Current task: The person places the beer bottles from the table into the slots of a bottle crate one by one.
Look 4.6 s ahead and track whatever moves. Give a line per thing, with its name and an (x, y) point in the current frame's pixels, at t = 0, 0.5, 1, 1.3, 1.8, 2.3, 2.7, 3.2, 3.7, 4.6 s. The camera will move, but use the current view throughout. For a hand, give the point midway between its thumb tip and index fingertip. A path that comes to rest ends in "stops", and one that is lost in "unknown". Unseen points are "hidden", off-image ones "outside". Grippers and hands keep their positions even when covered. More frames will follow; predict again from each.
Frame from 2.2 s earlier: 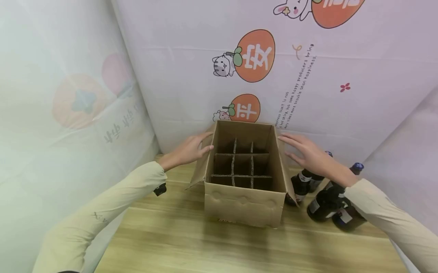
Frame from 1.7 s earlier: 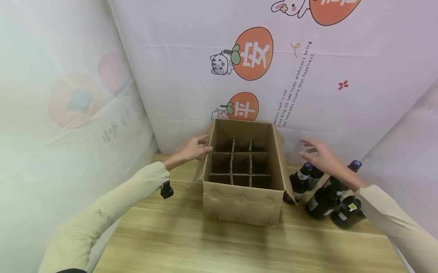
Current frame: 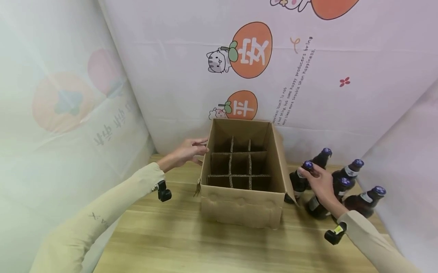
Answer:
brown beer bottle with blue cap: (298, 183) (297, 182) (300, 175) (302, 170) (307, 159) (311, 132) (298, 117) (266, 114) (243, 117) (223, 130)
right hand: (306, 166) (306, 164) (311, 155) (315, 147) (321, 134) (329, 103) (319, 85) (280, 82) (250, 90) (227, 105)

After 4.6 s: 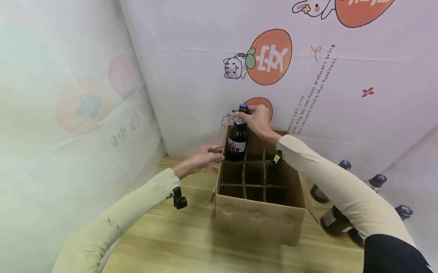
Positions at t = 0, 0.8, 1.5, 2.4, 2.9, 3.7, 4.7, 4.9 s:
brown beer bottle with blue cap: (238, 136) (238, 147) (235, 152) stops
right hand: (242, 111) (242, 137) (239, 149) (250, 140) (262, 138) (292, 138) (329, 147) (334, 149)

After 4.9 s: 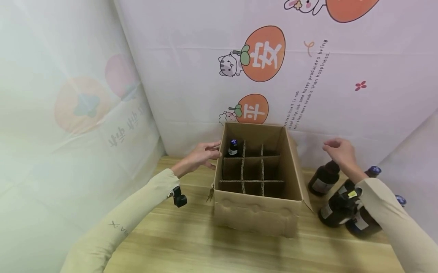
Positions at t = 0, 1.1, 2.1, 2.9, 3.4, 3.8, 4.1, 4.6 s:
brown beer bottle with blue cap: (324, 178) (307, 169) (307, 169) (309, 170) (309, 169) (312, 167) (316, 164) (320, 150)
right hand: (329, 144) (318, 155) (313, 158) (320, 156) (323, 152) (328, 145) (329, 140) (339, 123)

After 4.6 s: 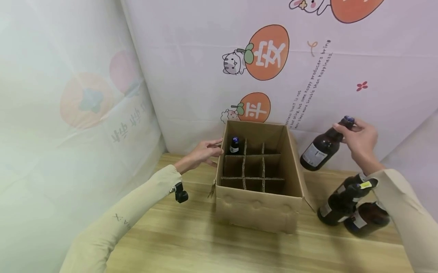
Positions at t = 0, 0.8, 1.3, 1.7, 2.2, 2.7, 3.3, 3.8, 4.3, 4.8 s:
brown beer bottle with blue cap: (324, 147) (317, 118) (301, 115) (285, 119) (278, 126) (274, 128) (262, 130) (258, 141) (255, 146) (254, 146)
right hand: (340, 123) (339, 90) (319, 86) (300, 91) (290, 99) (287, 100) (272, 104) (264, 130) (260, 143) (256, 143)

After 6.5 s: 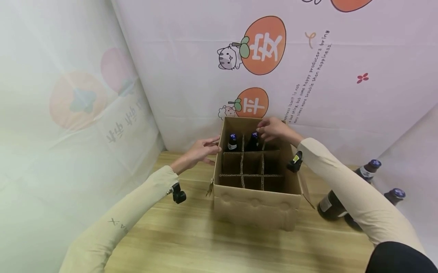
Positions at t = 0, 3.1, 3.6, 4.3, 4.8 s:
brown beer bottle with blue cap: (359, 177) hidden hidden (318, 174) (316, 174)

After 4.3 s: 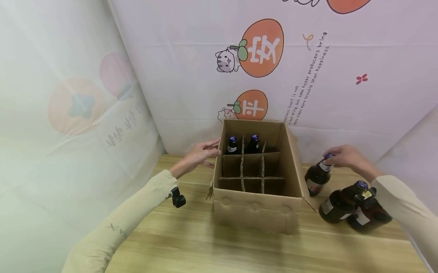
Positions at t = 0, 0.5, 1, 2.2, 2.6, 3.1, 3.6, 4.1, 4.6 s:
brown beer bottle with blue cap: (318, 176) (317, 176) (316, 176) (316, 175) (314, 172) (317, 168) (318, 161) (320, 146) (317, 130)
right hand: (330, 160) (327, 157) (328, 159) (325, 158) (325, 159) (331, 146) (331, 138) (337, 118) (332, 98)

